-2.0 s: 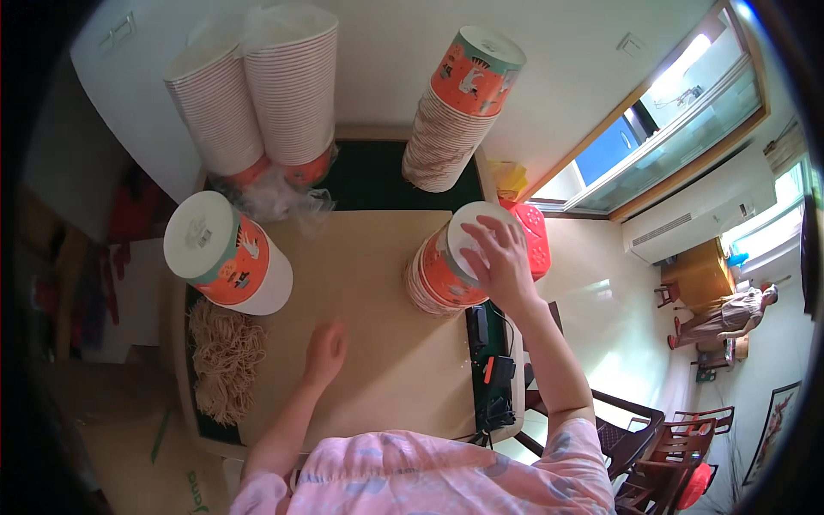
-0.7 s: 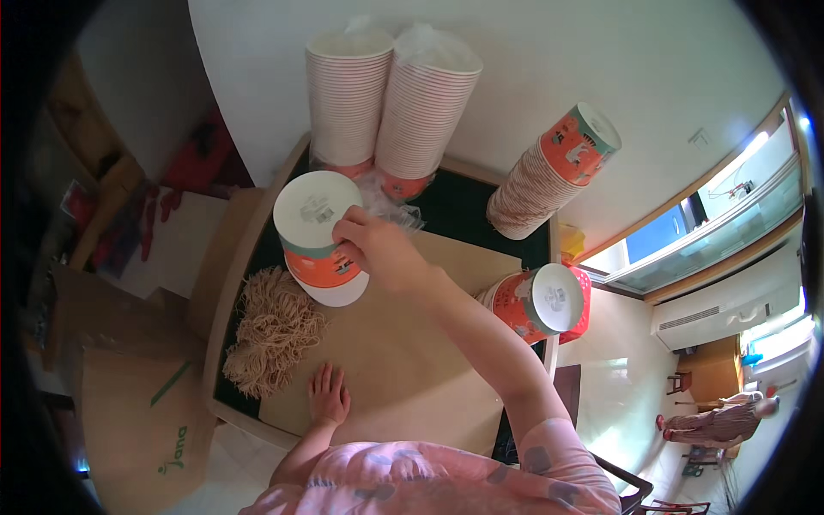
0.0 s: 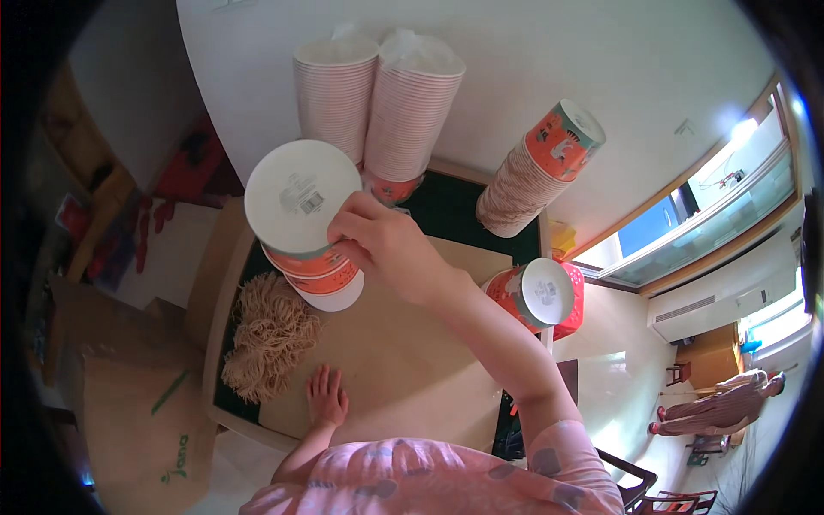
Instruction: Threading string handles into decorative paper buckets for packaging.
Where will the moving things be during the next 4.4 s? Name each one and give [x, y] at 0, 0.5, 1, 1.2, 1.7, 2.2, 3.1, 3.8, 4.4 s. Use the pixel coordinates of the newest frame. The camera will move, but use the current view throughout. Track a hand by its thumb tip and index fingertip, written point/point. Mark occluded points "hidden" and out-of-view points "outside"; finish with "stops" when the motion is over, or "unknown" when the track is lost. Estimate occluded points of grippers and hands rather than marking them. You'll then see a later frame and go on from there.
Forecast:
orange paper bucket: [305, 209] [423, 300] [408, 347] [407, 361] [432, 402] [420, 395] [435, 407] [444, 374] [444, 374]
orange paper bucket: hidden [343, 319] [350, 345] [339, 357] [285, 354] [342, 353] [343, 367] stops
beige string handle: hidden hidden hidden hidden hidden hidden hidden [163, 305] [376, 457]
right hand: [345, 250]/[343, 237] [487, 341]/[498, 336] [457, 380]/[466, 379] [457, 389]/[466, 388] [483, 403]/[478, 407] [459, 397]/[448, 397] [465, 404]/[465, 402] [485, 404]/[484, 400] [379, 447]/[366, 454]

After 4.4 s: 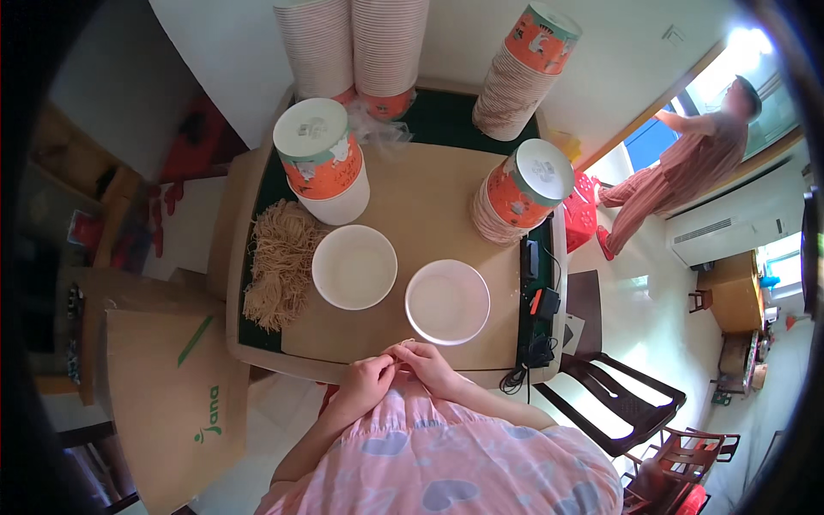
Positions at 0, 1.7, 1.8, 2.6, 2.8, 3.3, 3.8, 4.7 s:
orange paper bucket: [354, 268] [368, 293] [369, 293] [366, 290] [365, 293] [375, 295] [383, 304] [388, 307]
beige string handle: [394, 359] [381, 324] [381, 324] [392, 320] [398, 320] [414, 337] [412, 328] [421, 320]
left hand: [395, 367]/[393, 365] [373, 331]/[382, 314] [372, 331]/[382, 313] [383, 325]/[393, 308] [390, 317]/[397, 308] [409, 309]/[408, 310] [409, 315]/[413, 315] [420, 323]/[418, 318]
right hand: [396, 348]/[385, 358] [393, 329]/[384, 328] [393, 328]/[384, 328] [393, 322]/[388, 322] [400, 321]/[397, 321] [421, 321]/[419, 322] [419, 343]/[404, 338] [426, 327]/[423, 320]

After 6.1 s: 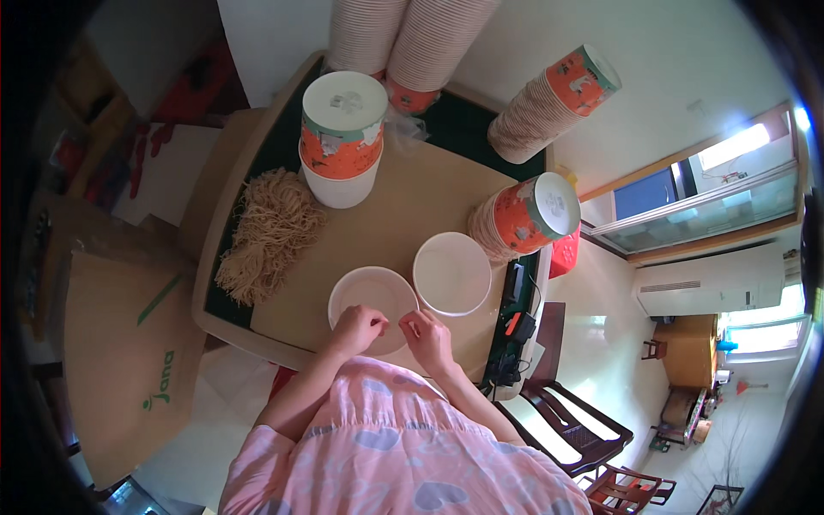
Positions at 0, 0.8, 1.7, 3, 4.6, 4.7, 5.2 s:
beige string handle: [393, 323] [413, 334] [393, 329] [407, 335] [403, 336] [406, 336] [408, 330]
left hand: [385, 324]/[386, 322] [391, 330]/[392, 337] [389, 319]/[391, 327] [402, 321]/[402, 331] [401, 328]/[402, 340] [403, 329]/[404, 338] [401, 326]/[405, 331]
right hand: [404, 325]/[406, 322] [421, 341]/[417, 345] [400, 348]/[398, 336] [412, 350]/[413, 343] [405, 351]/[406, 346] [405, 351]/[406, 346] [411, 341]/[413, 337]

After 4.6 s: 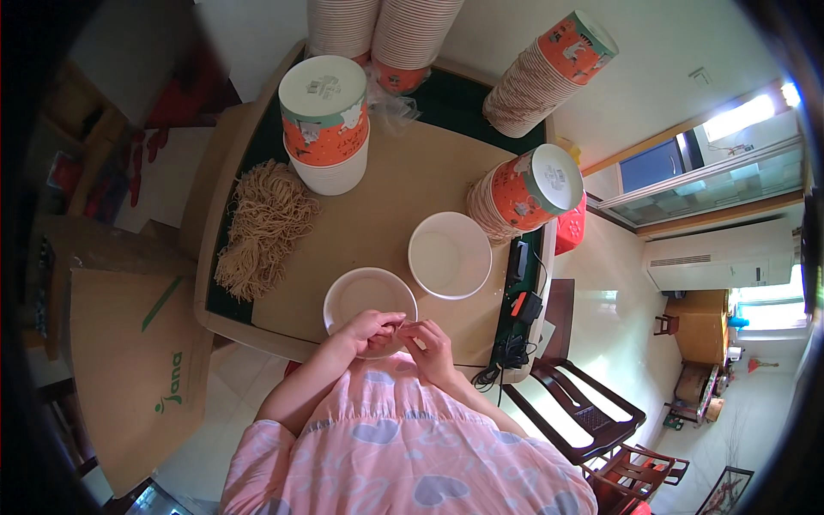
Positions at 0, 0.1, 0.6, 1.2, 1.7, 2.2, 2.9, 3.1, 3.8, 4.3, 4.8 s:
orange paper bucket: [369, 308] [369, 308] [368, 307] [363, 306] [361, 307] [360, 307] [358, 309] [358, 308] [350, 306] [348, 308] [352, 315]
beige string handle: [403, 323] [405, 322] [407, 316] [412, 321] [409, 321] [410, 320] [406, 320] [406, 320] [391, 316] [379, 319] [388, 318]
left hand: [401, 314]/[402, 326] [403, 315]/[404, 324] [401, 312]/[405, 317] [406, 326]/[406, 323] [405, 328]/[405, 325] [405, 322]/[404, 321] [402, 322]/[399, 320] [401, 323]/[399, 321] [385, 318]/[385, 316] [370, 319]/[372, 315] [385, 320]/[385, 315]
right hand: [405, 338]/[405, 333] [405, 338]/[405, 333] [410, 328]/[412, 323] [416, 321]/[422, 318] [415, 324]/[421, 306] [412, 324]/[422, 304] [411, 323]/[423, 299] [410, 324]/[423, 300] [398, 326]/[400, 306] [389, 324]/[389, 320] [391, 326]/[392, 320]

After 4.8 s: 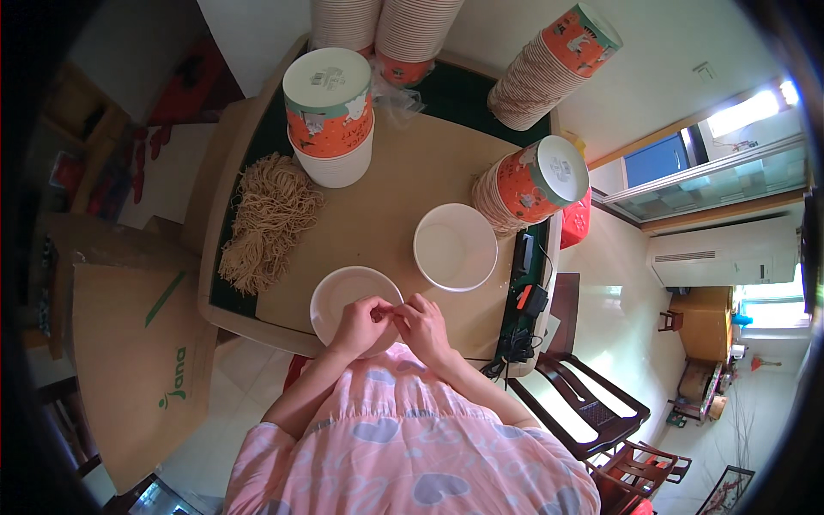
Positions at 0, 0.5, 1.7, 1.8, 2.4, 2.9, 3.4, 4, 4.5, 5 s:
orange paper bucket: [357, 308] [363, 311] [362, 310] [362, 311] [366, 309] [365, 310] [358, 308] [361, 310] [359, 299] [367, 264]
beige string handle: [393, 310] [397, 315] [392, 316] [393, 317] [396, 313] [398, 317] [401, 320] [416, 338] [415, 320] [358, 251]
left hand: [390, 313]/[390, 307] [392, 315]/[391, 311] [388, 318]/[390, 319] [389, 319]/[390, 321] [391, 313]/[391, 315] [394, 315]/[395, 320] [395, 318]/[397, 324] [422, 354]/[424, 357] [413, 345]/[420, 343] [338, 307]/[346, 294]
right hand: [396, 318]/[397, 313] [403, 321]/[403, 316] [398, 321]/[399, 319] [398, 321]/[398, 319] [403, 320]/[403, 317] [403, 320]/[404, 318] [407, 324]/[410, 319] [408, 324]/[412, 321] [404, 283]/[406, 282] [390, 223]/[387, 216]

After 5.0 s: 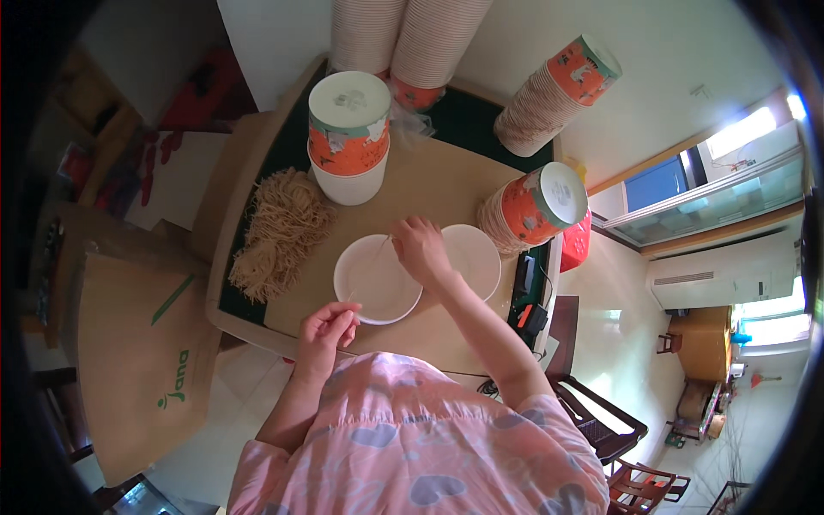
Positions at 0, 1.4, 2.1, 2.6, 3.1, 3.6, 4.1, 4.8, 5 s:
orange paper bucket: [377, 278] [371, 277] [369, 268] [371, 271] [376, 291] [377, 305] stops
beige string handle: [371, 265] [343, 277] [346, 275] [349, 280] [354, 311] stops
left hand: [350, 316]/[358, 305] [363, 332]/[360, 321] [385, 308]/[388, 299] [391, 310]/[394, 294] [408, 318]/[407, 315] [404, 319]/[400, 317] [398, 318]/[400, 318] [415, 326]/[414, 324] [412, 326]/[411, 324]
right hand: [401, 241]/[398, 234] [419, 324]/[420, 316] [400, 308]/[403, 301] [399, 307]/[407, 299] [417, 318]/[423, 309] [427, 327]/[427, 317] [412, 325]/[409, 309] [436, 314]/[443, 301] [431, 323]/[429, 307]

